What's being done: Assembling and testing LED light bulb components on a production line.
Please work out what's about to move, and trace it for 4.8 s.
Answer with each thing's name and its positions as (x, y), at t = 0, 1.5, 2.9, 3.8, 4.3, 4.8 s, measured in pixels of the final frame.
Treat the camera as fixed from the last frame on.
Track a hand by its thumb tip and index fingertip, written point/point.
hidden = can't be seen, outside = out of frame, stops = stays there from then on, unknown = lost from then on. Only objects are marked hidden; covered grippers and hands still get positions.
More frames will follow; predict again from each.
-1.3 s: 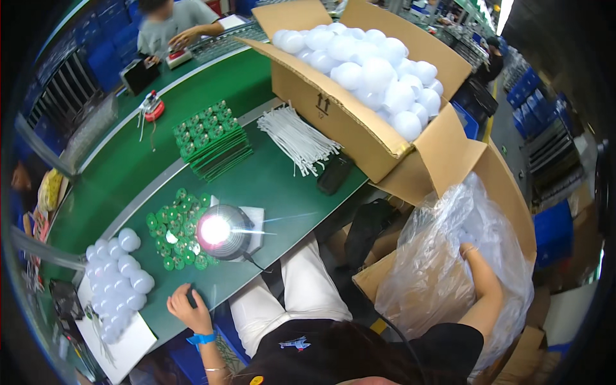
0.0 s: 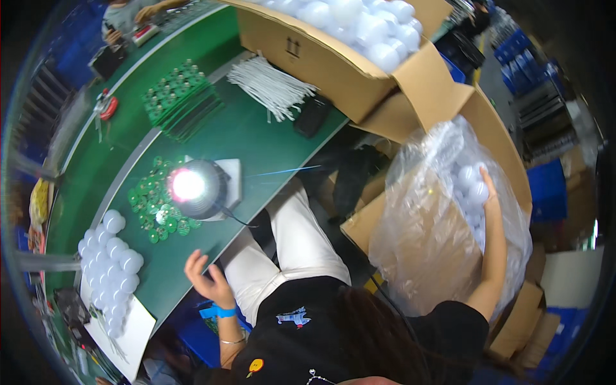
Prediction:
white plastic bulb shell: hidden (191, 176) (190, 167) (187, 172) (184, 169) (204, 171)
large clear plastic bag: (445, 221) (385, 233) stops
left hand: (213, 265)/(207, 257) (165, 293)/(143, 291) (179, 294)/(149, 303) unknown
right hand: (480, 168)/(475, 168) (201, 192)/(178, 156) (203, 184)/(190, 155) (207, 192)/(186, 164) (198, 185)/(178, 143) (222, 186)/(200, 152)

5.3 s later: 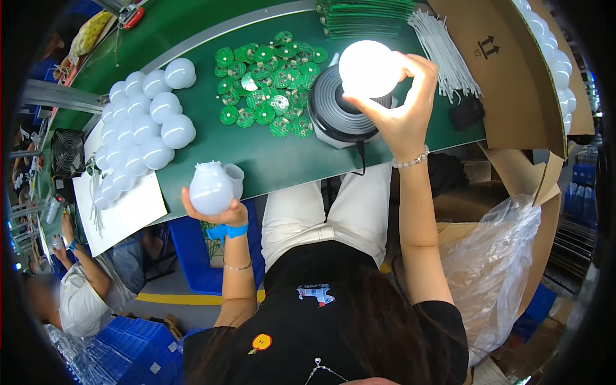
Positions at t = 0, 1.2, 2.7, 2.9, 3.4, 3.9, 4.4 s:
white plastic bulb shell: (369, 69) (88, 140) (94, 144) (94, 144) hidden hidden hidden
white plastic bulb shell: (211, 190) (181, 247) (189, 209) (262, 210) (377, 82) (367, 74) (370, 80)
white plastic bulb shell: (234, 181) (195, 239) (210, 236) (256, 221) (241, 180) stops
left hand: (237, 202)/(179, 191) (190, 258)/(169, 246) (202, 222)/(192, 186) (278, 225)/(260, 182) (230, 173)/(235, 165) stops
right hand: (347, 99)/(397, 55) (101, 136)/(85, 127) (200, 229)/(167, 210) (279, 231)/(246, 201) (374, 108)/(393, 64) (361, 101)/(367, 49) (362, 108)/(379, 54)

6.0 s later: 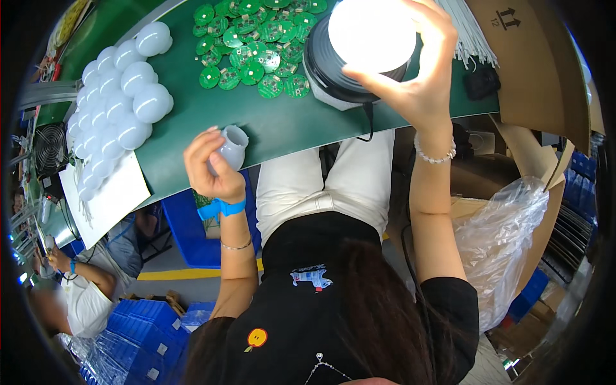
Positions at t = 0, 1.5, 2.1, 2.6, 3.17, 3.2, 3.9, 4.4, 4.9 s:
white plastic bulb shell: (372, 33) (408, 39) (382, 20) (388, 38) (372, 9) (385, 14) (176, 52) (164, 60) (164, 60)
white plastic bulb shell: (229, 150) (231, 151) (232, 151) (230, 150) (227, 151) (231, 148) (221, 155) (212, 152) (413, 44)
left hand: (215, 149)/(220, 138) (218, 150)/(222, 139) (217, 150)/(222, 139) (217, 149)/(222, 139) (217, 146)/(222, 136) (217, 145)/(223, 135) (245, 159)/(199, 141) (189, 162)/(197, 129) (265, 133)/(215, 115)
right hand: (361, 59)/(394, 2) (404, 68)/(423, 14) (365, 54)/(404, 3) (387, 70)/(417, 11) (350, 38)/outside (348, 32)/outside (188, 67)/(172, 34) (223, 156)/(194, 142) (382, 71)/(439, 16)

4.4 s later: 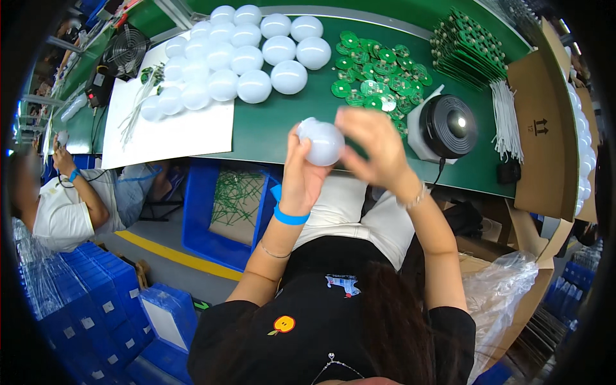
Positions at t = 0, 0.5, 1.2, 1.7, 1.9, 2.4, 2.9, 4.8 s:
white plastic bulb shell: (321, 142) (488, 128) (484, 122) (482, 114) (482, 125) (475, 111) (475, 125) (468, 103)
left hand: (305, 139)/(311, 120) (364, 150)/(343, 116) (351, 142)/(342, 116) stops
right hand: (342, 148)/(339, 125) (460, 140)/(502, 119) (465, 142)/(496, 114) (461, 137)/(498, 112) (461, 142)/(493, 113) (457, 120)/(487, 94) (465, 144)/(495, 122) (454, 121)/(494, 106)

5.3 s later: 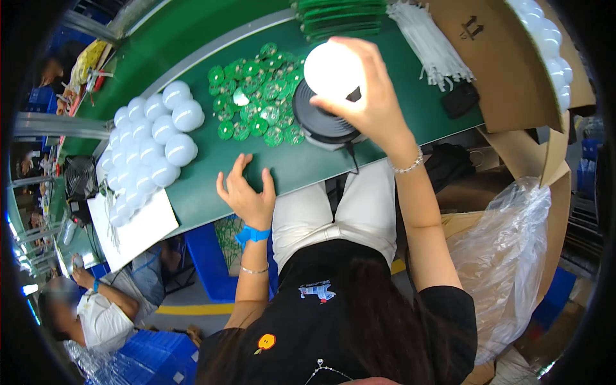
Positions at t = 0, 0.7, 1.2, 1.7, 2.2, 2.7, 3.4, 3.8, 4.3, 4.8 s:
round black test lamp: (327, 111) (327, 111) (327, 111) (327, 111) (327, 111) (327, 111) (413, 84) (427, 88) stops
left hand: (265, 170)/(244, 154) (268, 175)/(250, 158) (267, 171)/(249, 154) (265, 172)/(247, 157) (265, 169)/(245, 154) (269, 167)/(248, 152) (271, 171)/(250, 155) (328, 207)/(329, 197) (345, 204)/(344, 197) (326, 196)/(330, 193)

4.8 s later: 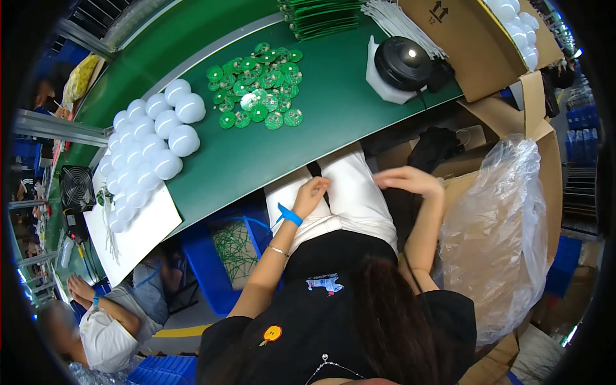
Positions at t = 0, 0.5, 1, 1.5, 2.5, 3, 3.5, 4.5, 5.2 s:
bundle of white wires: (399, 22) (388, 19) hidden hidden (428, 39) (394, 9) (400, 16) outside (340, 111)
left hand: (324, 187)/(327, 185) (290, 179)/(310, 176) (276, 185)/(294, 180) (273, 187)/(290, 180) (275, 186)/(293, 177) (276, 181)/(296, 175) (275, 179)/(298, 175) (296, 194)/(317, 188) (288, 151)/(265, 109)
right hand: (390, 173)/(381, 168) (391, 35)/(400, 23) (390, 33)/(396, 25) (401, 21)/(399, 20) outside (406, 17)/(411, 10) (419, 21)/(421, 16) outside/(429, 0) (303, 131)/(306, 129)

